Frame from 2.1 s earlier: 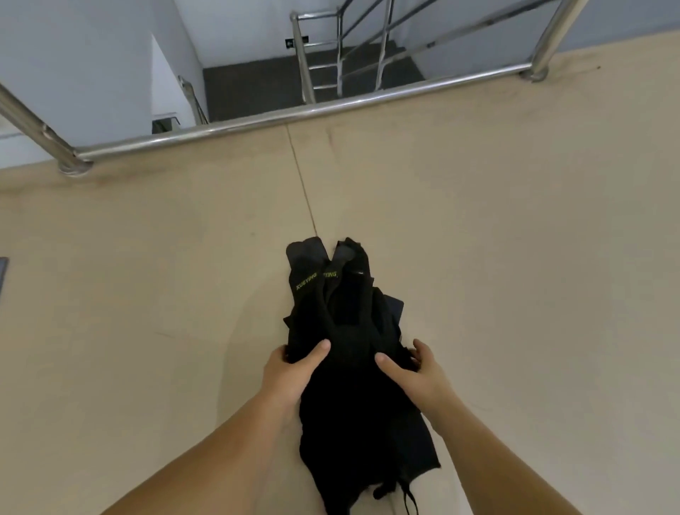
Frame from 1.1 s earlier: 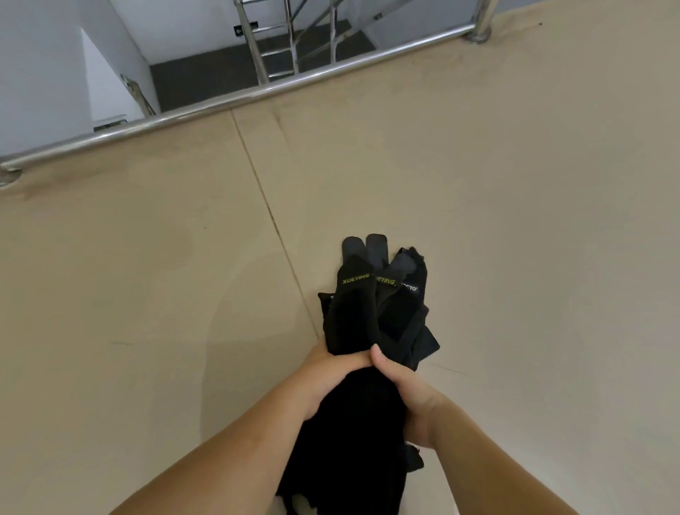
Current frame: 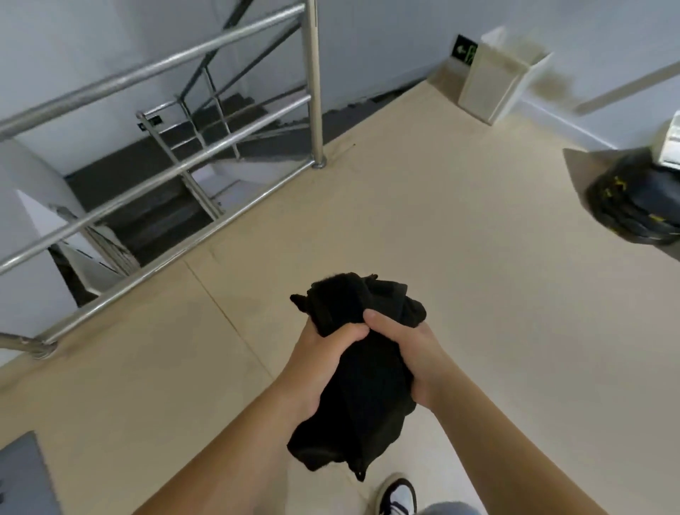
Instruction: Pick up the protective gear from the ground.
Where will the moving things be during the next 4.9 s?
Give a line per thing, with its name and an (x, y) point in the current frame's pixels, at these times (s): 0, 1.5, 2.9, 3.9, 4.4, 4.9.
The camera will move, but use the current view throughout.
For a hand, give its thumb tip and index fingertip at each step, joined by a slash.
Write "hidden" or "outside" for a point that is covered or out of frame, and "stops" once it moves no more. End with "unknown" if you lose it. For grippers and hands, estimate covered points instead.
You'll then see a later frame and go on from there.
bundle of black wrist wraps: (361, 372) hidden hidden outside outside outside

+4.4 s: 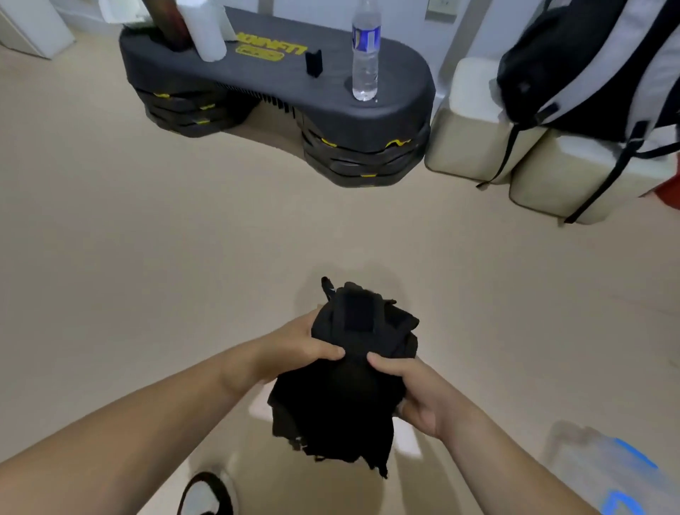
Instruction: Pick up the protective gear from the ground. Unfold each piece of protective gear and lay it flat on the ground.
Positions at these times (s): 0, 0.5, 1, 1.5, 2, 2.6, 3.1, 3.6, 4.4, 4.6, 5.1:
bundle of black wrist wraps: (345, 377) (289, 405) (287, 396) (301, 391) (296, 396) (295, 400) (303, 401) (290, 409) (273, 501) stops
black XUEYING wrist wrap: hidden hidden hidden hidden (329, 361) (346, 366) (376, 383) (378, 395) (381, 454) outside outside
left hand: (339, 353)/(356, 320) (293, 360)/(309, 303) (293, 353)/(290, 345) (317, 347)/(308, 341) (331, 356)/(327, 344) (321, 344)/(333, 341) (342, 355)/(328, 340) (334, 355)/(330, 325) (380, 355)/(378, 354) (449, 508)/(468, 492) (425, 475)/(433, 495)
right hand: (365, 357)/(360, 344) (318, 380)/(326, 354) (340, 353)/(345, 360) (344, 326)/(342, 337) (334, 328)/(328, 331) (347, 346)/(339, 341) (377, 360)/(368, 345) (397, 362)/(379, 355) (425, 355)/(390, 354) (500, 477)/(450, 444) (526, 439)/(464, 422)

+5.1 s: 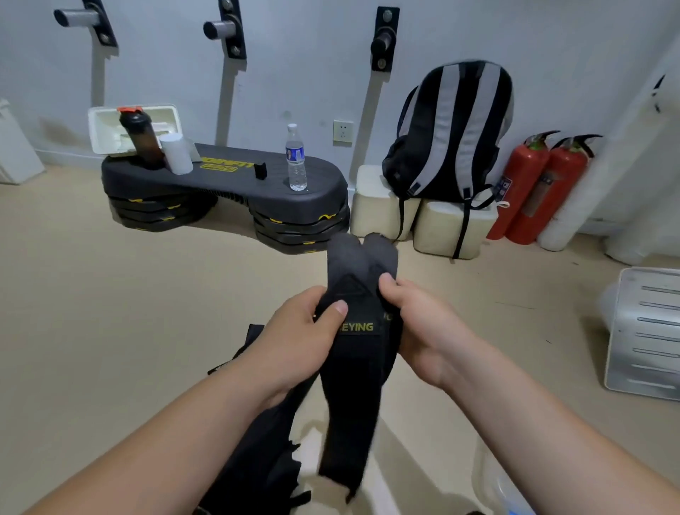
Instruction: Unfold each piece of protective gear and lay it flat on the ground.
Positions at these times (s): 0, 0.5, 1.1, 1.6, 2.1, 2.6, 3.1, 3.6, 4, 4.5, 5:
black XUEYING wrist wrap: (356, 361) (360, 341) (354, 352) (358, 347) (371, 360) (384, 337) (378, 365) (410, 348) (402, 362) (415, 378) (415, 394)
left hand: (341, 299)/(348, 315) (353, 288)/(361, 291) (346, 288)/(350, 279) (348, 289)/(350, 290) (355, 298)/(377, 296) (377, 306)/(367, 269) (373, 308)/(374, 312) (382, 372)/(374, 376) (397, 372)/(393, 378) (402, 403)/(401, 400) (395, 435)/(389, 425)
right hand: (383, 279)/(359, 283) (382, 278)/(365, 291) (387, 285)/(357, 287) (375, 278)/(352, 285) (390, 277)/(362, 291) (393, 273)/(381, 265) (381, 297)/(369, 293) (450, 282)/(450, 275) (433, 331)/(432, 287) (434, 337)/(454, 316) (405, 397)/(406, 386)

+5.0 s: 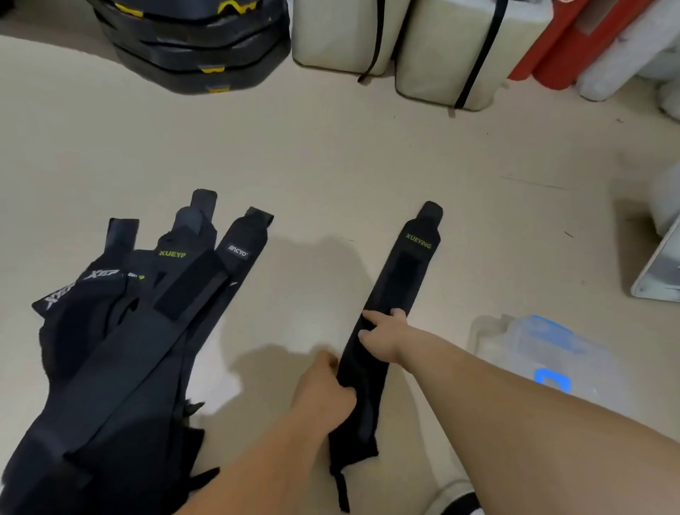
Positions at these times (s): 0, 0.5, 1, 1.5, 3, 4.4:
bundle of black wrist wraps: (122, 377) (122, 377) (122, 377) (122, 377) (111, 415) (104, 425)
black XUEYING wrist wrap: (382, 324) (394, 327) (394, 329) (382, 307) stops
black XUEYING wrist wrap: (138, 350) (138, 350) (138, 350) hidden (176, 339) (150, 332)
left hand: (348, 387)/(341, 369) (365, 372)/(368, 384) (372, 380)/(363, 381) (217, 303)/(215, 290) (141, 317)/(142, 297) (106, 257)/(118, 282)
right hand: (366, 329)/(369, 308) (385, 336)/(391, 317) (391, 331)/(392, 311) (245, 273)/(252, 281) (189, 297)/(191, 301) (213, 291)/(193, 279)

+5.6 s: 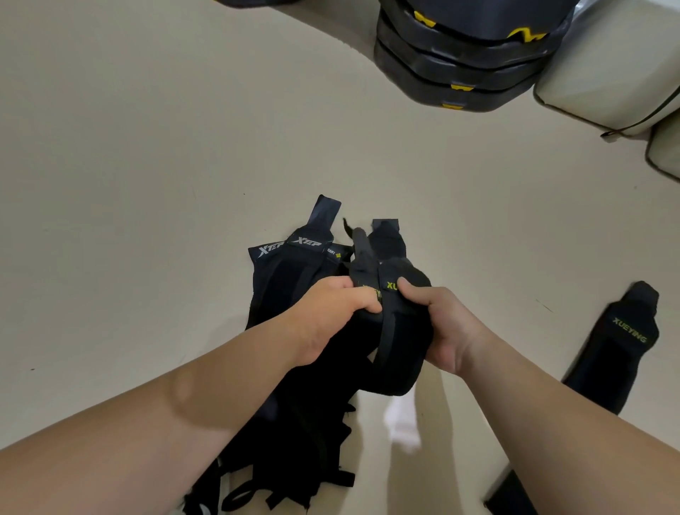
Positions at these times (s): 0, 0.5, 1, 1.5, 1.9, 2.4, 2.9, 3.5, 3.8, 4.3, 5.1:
black XUEYING wrist wrap: (395, 345) (393, 341) (406, 354) (400, 354) (429, 339) hidden hidden hidden hidden hidden hidden
left hand: (378, 310)/(380, 309) (365, 316)/(386, 295) (333, 266)/(337, 265) (397, 271)/(401, 309) (428, 293)/(439, 261) unknown
right hand: (397, 283)/(378, 289) (390, 282)/(373, 281) (403, 327)/(379, 307) (415, 287)/(400, 282) (425, 234)/(402, 244) unknown

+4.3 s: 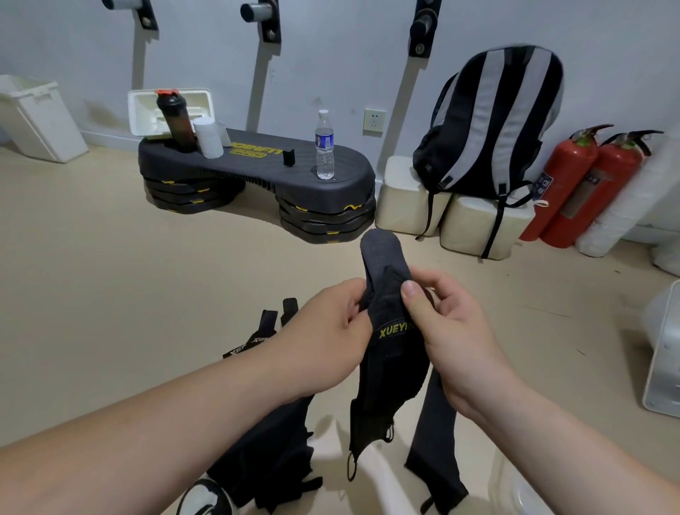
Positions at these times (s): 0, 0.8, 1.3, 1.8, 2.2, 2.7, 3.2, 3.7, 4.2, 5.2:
black XUEYING wrist wrap: (388, 361) (385, 365) (375, 350) (419, 345) (412, 379) (414, 369) (384, 355) (391, 354) (400, 362) (417, 350)
left hand: (384, 305)/(391, 313) (383, 312)/(375, 331) (376, 282)/(373, 288) (413, 331)/(408, 338) (412, 328)/(413, 327) (406, 358)/(412, 361) (370, 383)/(377, 382) (369, 400)/(372, 396) (372, 413)/(371, 385) (322, 332)/(325, 326)
right hand: (404, 285)/(397, 272) (394, 291)/(394, 287) (381, 295)/(364, 287) (441, 265)/(422, 270) (423, 306)/(405, 299) (442, 295)/(453, 274) (404, 319)/(409, 292) (411, 346)/(425, 332) (423, 394)/(433, 378) (342, 330)/(342, 341)

